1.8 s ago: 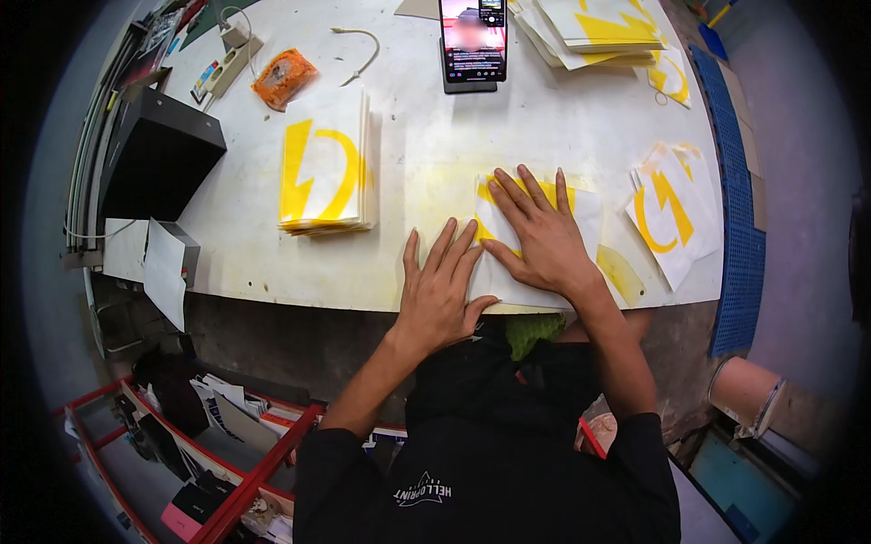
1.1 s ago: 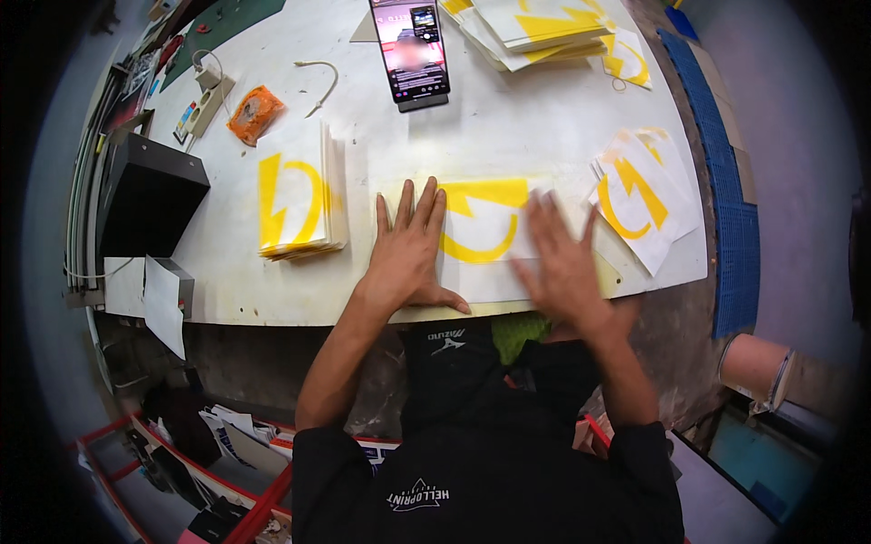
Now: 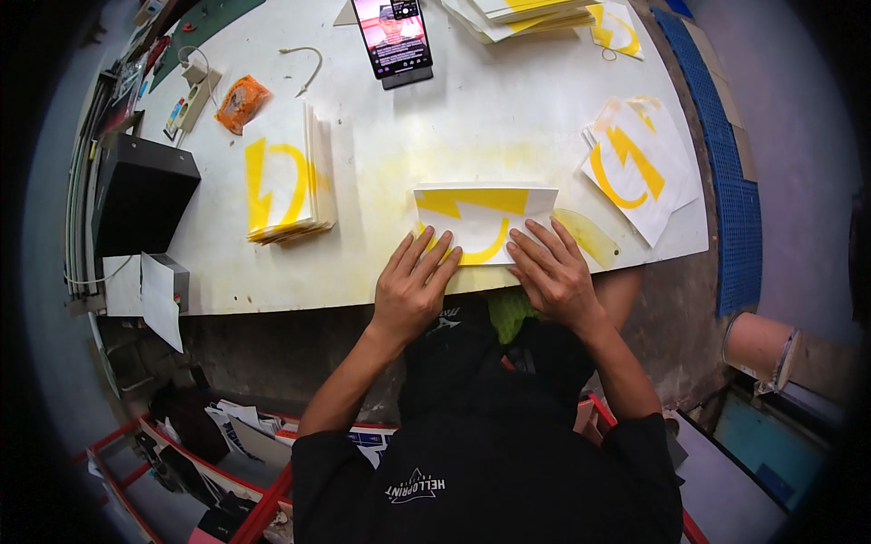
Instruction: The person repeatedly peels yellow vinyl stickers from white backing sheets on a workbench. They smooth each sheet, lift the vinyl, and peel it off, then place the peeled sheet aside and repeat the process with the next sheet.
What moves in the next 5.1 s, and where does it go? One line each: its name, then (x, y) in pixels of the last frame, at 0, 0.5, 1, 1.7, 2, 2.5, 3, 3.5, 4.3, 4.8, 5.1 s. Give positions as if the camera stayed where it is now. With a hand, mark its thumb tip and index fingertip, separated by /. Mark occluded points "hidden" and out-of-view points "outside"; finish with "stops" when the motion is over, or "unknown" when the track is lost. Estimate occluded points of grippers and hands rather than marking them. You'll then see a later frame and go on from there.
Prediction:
left hand: (450, 278)/(459, 250) (455, 290)/(457, 252) (455, 290)/(456, 253) (460, 272)/(457, 254) (460, 260)/(456, 252) (444, 262)/(448, 244) (430, 260)/(433, 243) (425, 260)/(427, 245) (459, 279)/(473, 244) (489, 295)/(471, 243) (490, 297)/(487, 244)
right hand: (516, 270)/(509, 248) (508, 293)/(502, 256) unknown

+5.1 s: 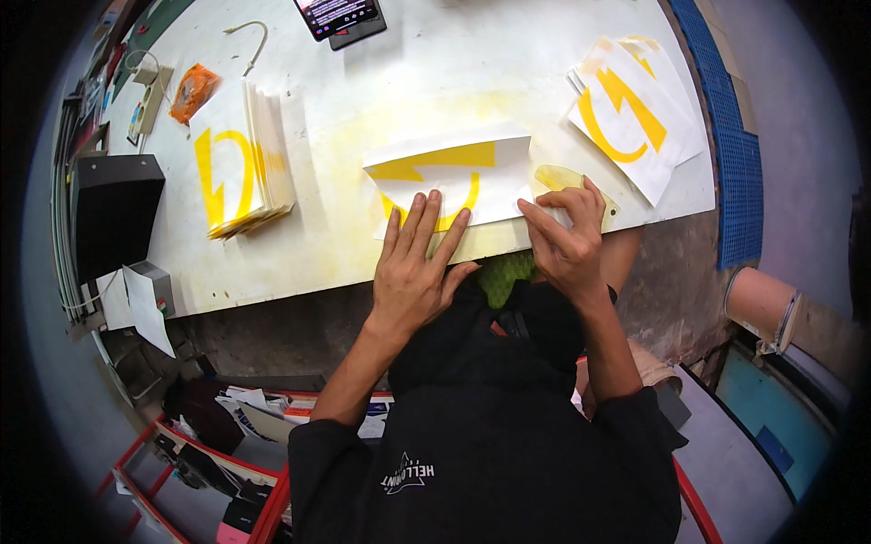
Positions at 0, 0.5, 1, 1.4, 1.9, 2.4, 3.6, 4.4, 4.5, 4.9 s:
right hand: (533, 221)/(522, 204) (536, 218)/(521, 197) (538, 217)/(523, 192) (533, 229)/(519, 194) (495, 217)/(481, 197) (497, 207)/(478, 189) (513, 241)/(494, 198) (487, 211)/(479, 195) (488, 213)/(473, 197) (514, 205)/(504, 185)

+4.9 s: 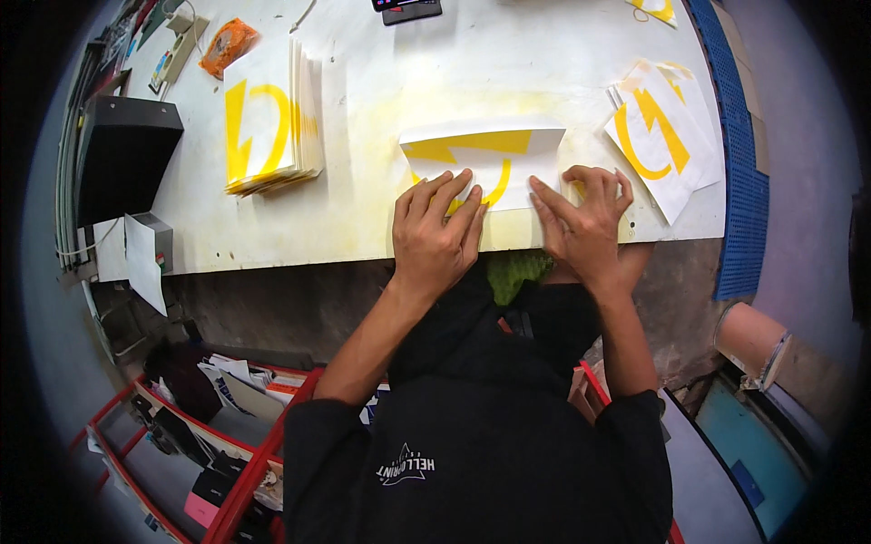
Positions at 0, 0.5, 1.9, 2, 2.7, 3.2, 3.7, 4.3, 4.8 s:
translucent yellow plastic creasing tool: (581, 188) (581, 188) (581, 188) (581, 188) (539, 196) (502, 203) (577, 119) (532, 198) (485, 275)
left hand: (476, 211)/(478, 190) (477, 211)/(479, 191) (494, 244)/(498, 208) (488, 233)/(497, 196) (491, 210)/(443, 145) (492, 210)/(438, 147) (495, 206)/(435, 144) (464, 103)/(484, 108) (470, 195)/(472, 133)
right hand: (540, 203)/(533, 183) (524, 214)/(523, 189) (483, 155)/(472, 130) (476, 137)/(470, 121) (544, 189)/(574, 146) (527, 228)/(527, 210) (579, 139)/(586, 119) (465, 202)/(451, 190) (522, 292)/(512, 274)

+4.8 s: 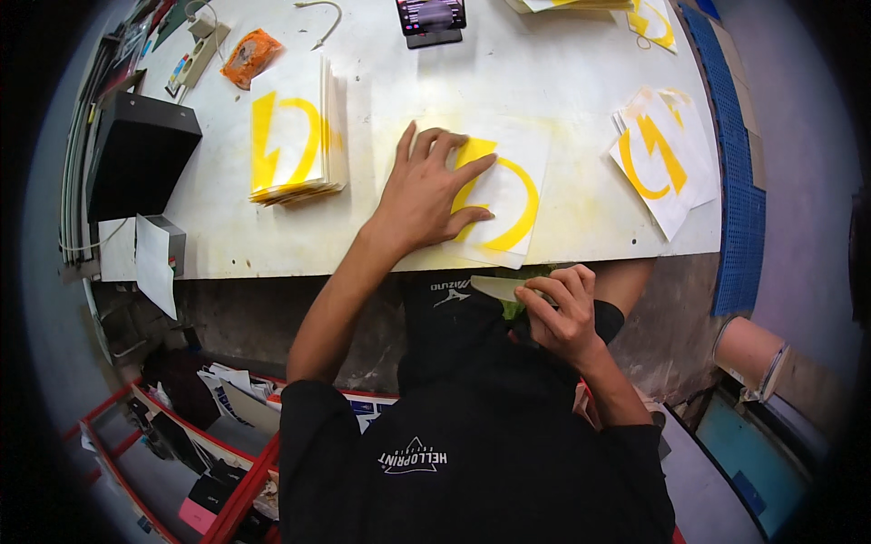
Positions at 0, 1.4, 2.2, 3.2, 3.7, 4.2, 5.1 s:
white paper bag with yellow lightning logo: (497, 192) (489, 180) (265, 71) (286, 131) stops
white paper bag with yellow lightning logo: (655, 162) (655, 162) (648, 154) (749, 166) (479, 208) (509, 245) (497, 227)
translucent yellow plastic creasing tool: (501, 288) (589, 232) (589, 191) stops
left hand: (483, 214)/(487, 156) (490, 219)/(490, 163) (246, 174)/(221, 165) (632, 211)/(634, 176) (426, 210)/(432, 189) (418, 207)/(445, 201) (419, 211)/(448, 214)
right hand: (530, 306)/(522, 288) (587, 247)/(601, 221) (640, 191)/(641, 186) (746, 208)/(742, 210) (515, 242)/(528, 208) (576, 247)/(582, 248) (555, 240)/(557, 231)

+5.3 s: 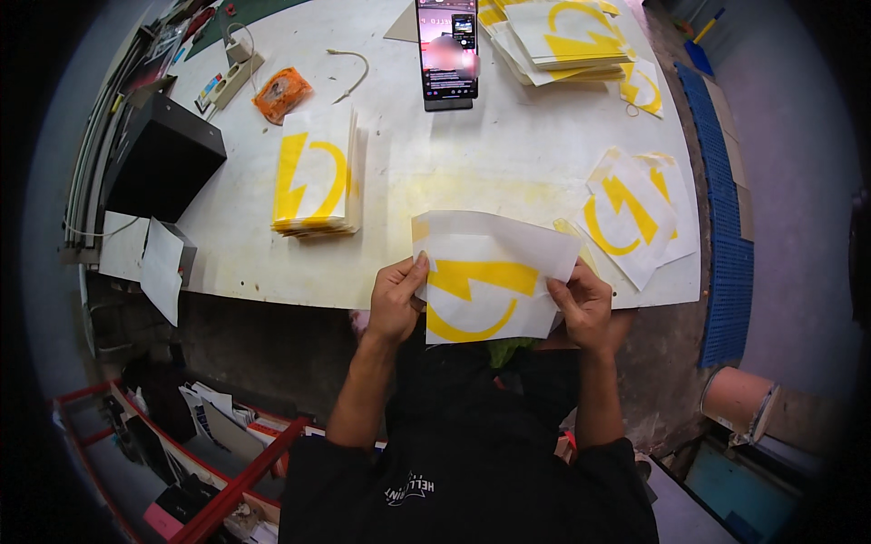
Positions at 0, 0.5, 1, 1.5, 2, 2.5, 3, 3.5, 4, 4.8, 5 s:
white paper bag with yellow lightning logo: (490, 277) (488, 282) (485, 287) (479, 279) (474, 272) (484, 256) (481, 257) (484, 233) (494, 237) (477, 220) (475, 222)
left hand: (419, 258)/(443, 262) (420, 257)/(441, 270) (440, 275)/(442, 251) (441, 271)/(438, 240) (431, 255)/(430, 230) (414, 243)/(425, 225) (437, 219)/(455, 231) (436, 253)/(439, 197) (464, 281)/(448, 202) (462, 279)/(472, 259) (459, 281)/(472, 263)
right hand: (547, 284)/(546, 271) (526, 311)/(520, 283) (532, 325)/(522, 306) (524, 317)/(519, 302) (536, 319)/(526, 296) (533, 259)/(521, 260) (540, 247)/(519, 253) (529, 283)/(523, 216) (521, 275)/(537, 219) (532, 264)/(554, 237) (503, 284)/(506, 266)

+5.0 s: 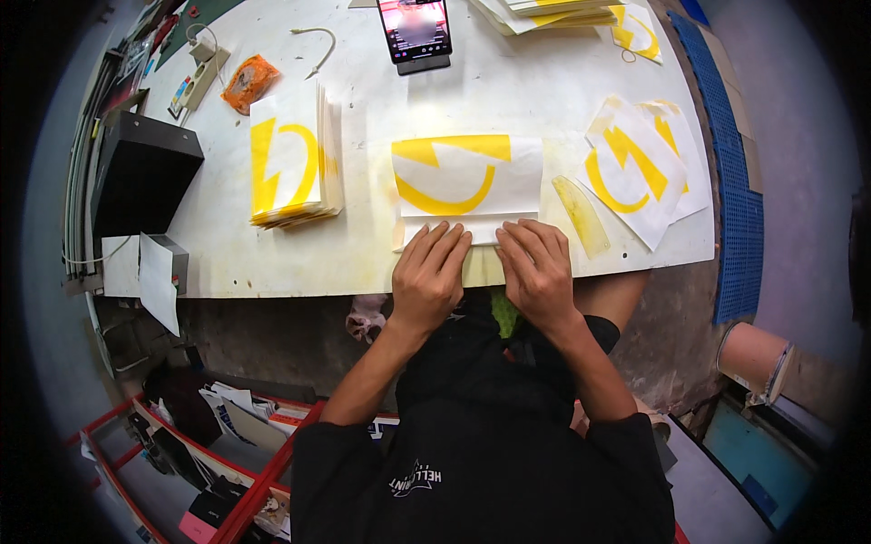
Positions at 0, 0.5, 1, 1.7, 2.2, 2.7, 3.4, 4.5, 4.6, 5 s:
white paper bag with yellow lightning logo: (465, 188) (469, 196) (473, 197) (512, 208) (507, 204) (509, 204) (504, 203) (504, 199) (504, 199) (488, 197)
left hand: (457, 252)/(469, 231) (446, 291)/(444, 248) (436, 282)/(421, 243) (474, 293)/(467, 260) (476, 294)/(467, 262) (476, 298)/(468, 261) (452, 267)/(453, 246) (462, 273)/(440, 159) (462, 273)/(439, 158) (450, 281)/(414, 167)
right hand: (504, 252)/(505, 232) (476, 282)/(475, 253) (486, 289)/(484, 255) (466, 240)/(464, 202) (459, 222)/(460, 173) (461, 217)/(465, 165) (465, 211)/(460, 167) (475, 193)/(476, 148) (508, 182)/(518, 137) (468, 295)/(472, 249)

